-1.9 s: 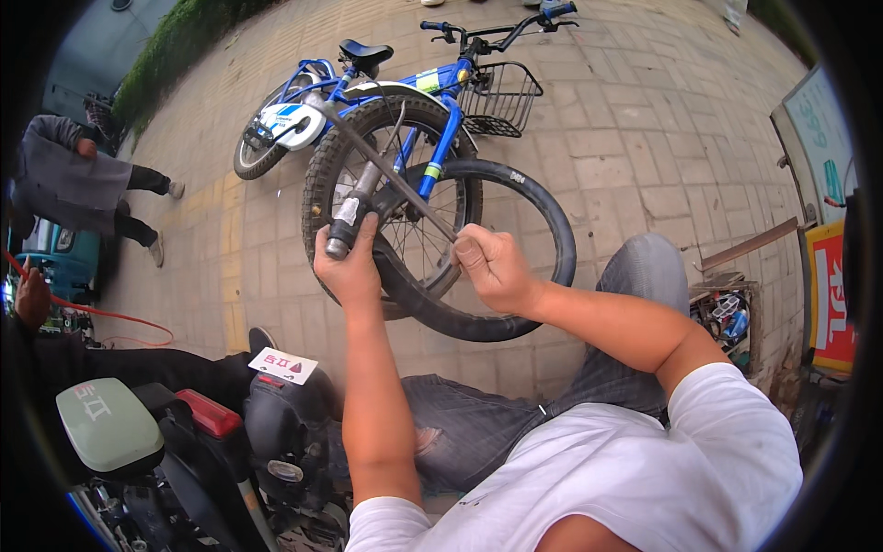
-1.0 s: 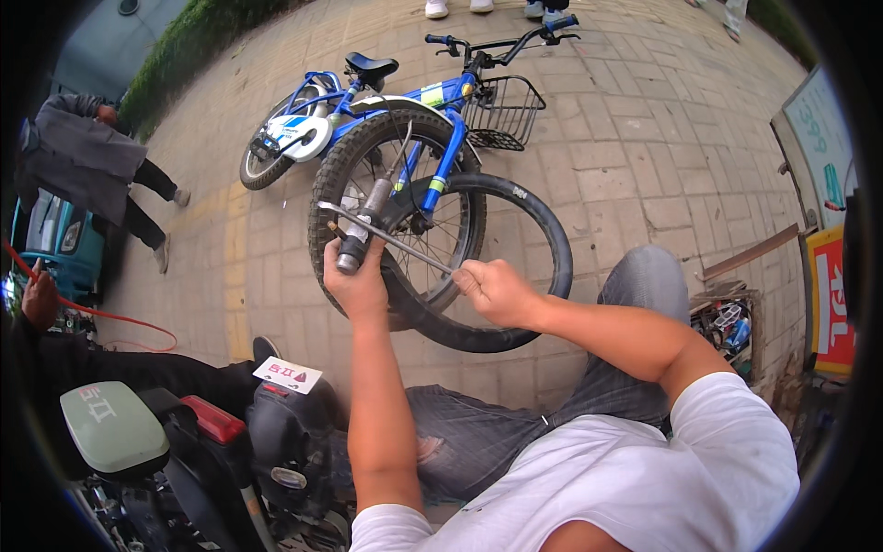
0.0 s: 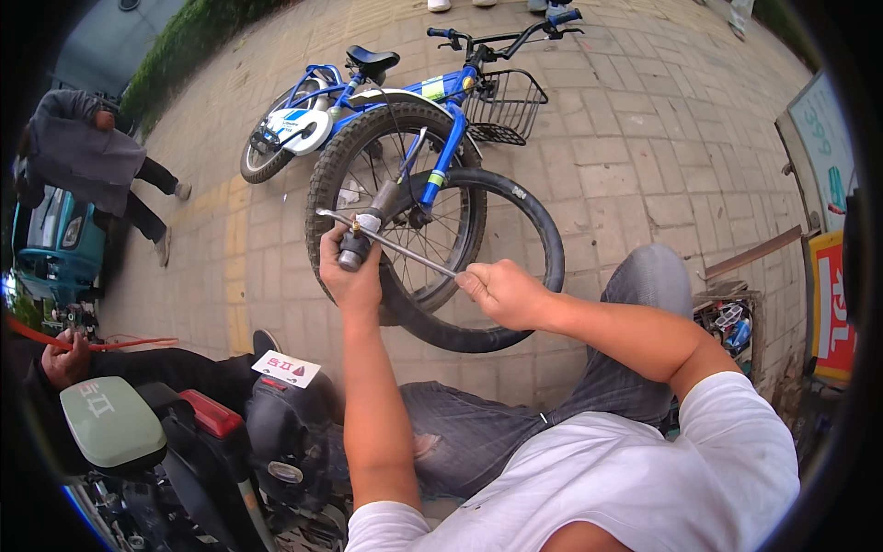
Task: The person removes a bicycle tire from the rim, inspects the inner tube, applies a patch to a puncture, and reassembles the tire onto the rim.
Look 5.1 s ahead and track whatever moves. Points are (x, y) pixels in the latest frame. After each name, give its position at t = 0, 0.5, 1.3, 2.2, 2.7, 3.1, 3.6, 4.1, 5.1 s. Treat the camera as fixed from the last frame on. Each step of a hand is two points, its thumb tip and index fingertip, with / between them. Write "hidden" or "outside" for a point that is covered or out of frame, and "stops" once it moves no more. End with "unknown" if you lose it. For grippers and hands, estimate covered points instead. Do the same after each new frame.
black rubber inner tube: (466, 259) (465, 261) (466, 263) (490, 264) (478, 268) (467, 268) stops
long metal file with red handle: (403, 251) (405, 258) (434, 200) (709, 352) (697, 366) stops
short gray metal pipe: (370, 225) (364, 226) (376, 228) (391, 224) (410, 249) (491, 199) (700, 335) hidden hidden
left hand: (379, 236)/(353, 219) (379, 234)/(354, 223) (380, 241)/(309, 209) (391, 238)/(373, 210) (409, 264)/(398, 233) (419, 292)/(399, 285) (409, 281)/(408, 285) (397, 279)/(406, 283) (358, 265)/(389, 275)
right hand: (458, 268)/(478, 284) (451, 286)/(469, 304) (499, 221)/(517, 250) (693, 366)/(686, 379) (471, 236)/(436, 200) (516, 214)/(529, 196) (690, 344)/(686, 353) (665, 209)/(666, 204) (424, 294)/(425, 291)

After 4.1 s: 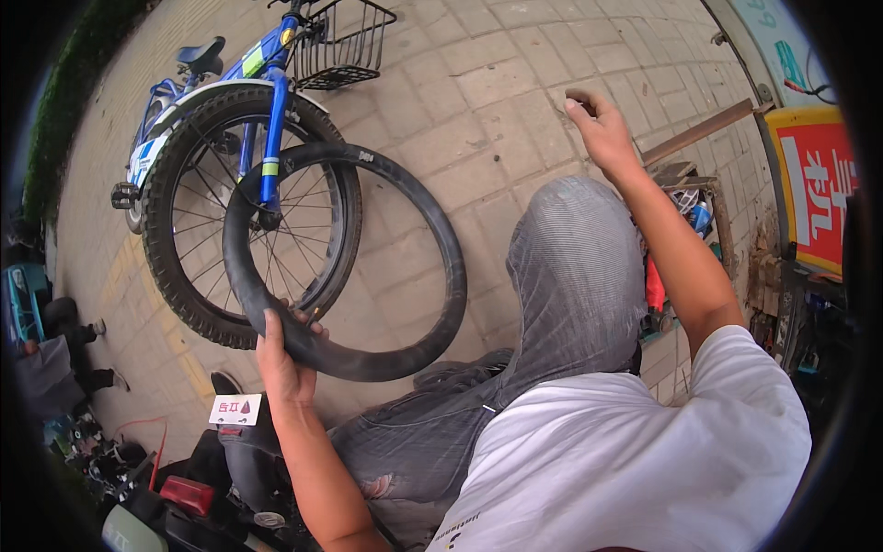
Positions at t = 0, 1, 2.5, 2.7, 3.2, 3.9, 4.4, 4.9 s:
blue children's bicycle: (232, 117) (232, 117) (232, 117) (232, 117) (232, 117) (232, 117) (232, 117) (231, 139)
black rubber inner tube: (345, 262) (329, 273) (348, 252) (346, 255) (340, 260) (319, 277) (355, 259) (352, 261)
left hand: (264, 311)/(282, 304) (220, 319)/(256, 311) (234, 296)/(254, 278) (229, 300)/(256, 279) (228, 304)/(250, 282) (234, 301)/(263, 295) (249, 328)/(249, 326) (279, 335)/(264, 330)
right hand: (567, 101)/(567, 94) (287, 325)/(289, 319) (286, 317)/(288, 308) (286, 315)/(289, 308) (282, 320)/(284, 313) (299, 311)/(301, 306) (357, 256)/(367, 251) (359, 280)/(368, 274)

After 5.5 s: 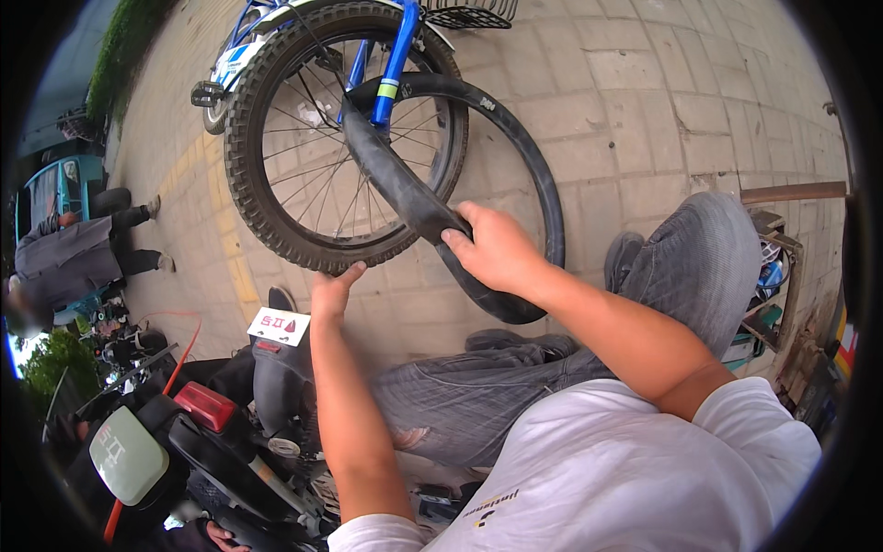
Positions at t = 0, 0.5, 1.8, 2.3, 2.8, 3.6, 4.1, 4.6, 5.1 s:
blue children's bicycle: (342, 41) (346, 49) (390, 4) outside outside outside (404, 8) outside outside
black rubber inner tube: (455, 196) (452, 193) (470, 206) (503, 206) (509, 208) (482, 195) (482, 181) (470, 188) (460, 187)
left hand: (362, 263)/(350, 254) (318, 245)/(300, 239) (405, 226)/(408, 196) (437, 233)/(439, 206) (449, 225)/(457, 206) (429, 238)/(437, 212) (404, 246)/(406, 230) (411, 237)/(418, 216) (407, 234)/(398, 205)
right hand: (449, 234)/(458, 230) (434, 252)/(443, 241) (464, 248)/(451, 222) (487, 233)/(485, 220) (487, 228)/(495, 211) (452, 226)/(455, 142) (431, 231)/(433, 186) (449, 233)/(434, 210) (432, 217)/(417, 204)

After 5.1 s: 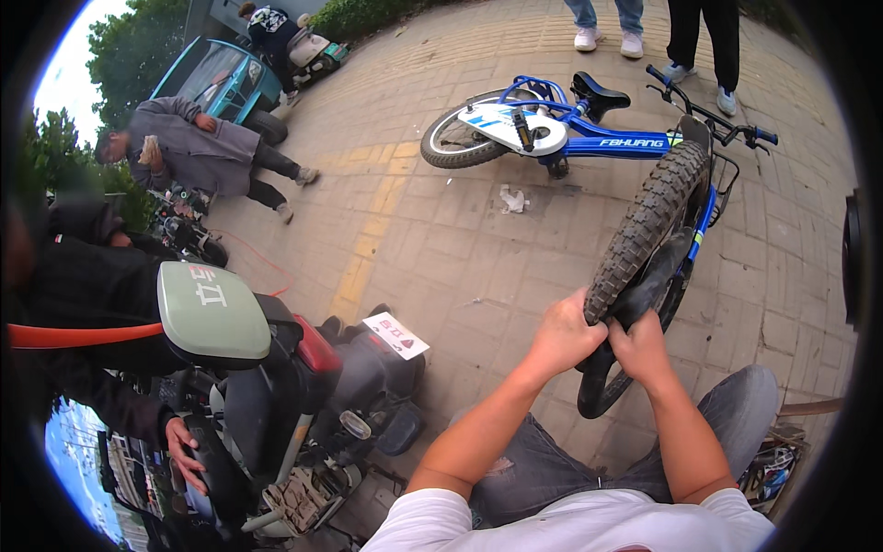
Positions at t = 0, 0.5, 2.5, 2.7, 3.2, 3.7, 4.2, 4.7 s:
blue children's bicycle: (637, 155) (615, 172) (588, 170) (592, 168) (599, 168) (600, 167) (603, 164) (611, 167)
black rubber inner tube: (639, 310) (581, 316) (580, 274) (583, 278) (591, 278) (596, 270) (598, 269) (603, 270)
left hand: (596, 322)/(597, 302) (517, 304)/(491, 291) (493, 284)/(482, 277) (491, 286)/(479, 278) (522, 278)/(491, 274) (522, 265)/(485, 259) (516, 262)/(498, 257) (533, 272)/(501, 249)
right hand: (613, 321)/(607, 308) (564, 335)/(574, 303) (561, 292)/(559, 286) (537, 330)/(561, 294) (515, 330)/(543, 287) (527, 297)/(540, 285) (538, 293)/(534, 308) (528, 241)/(525, 247)

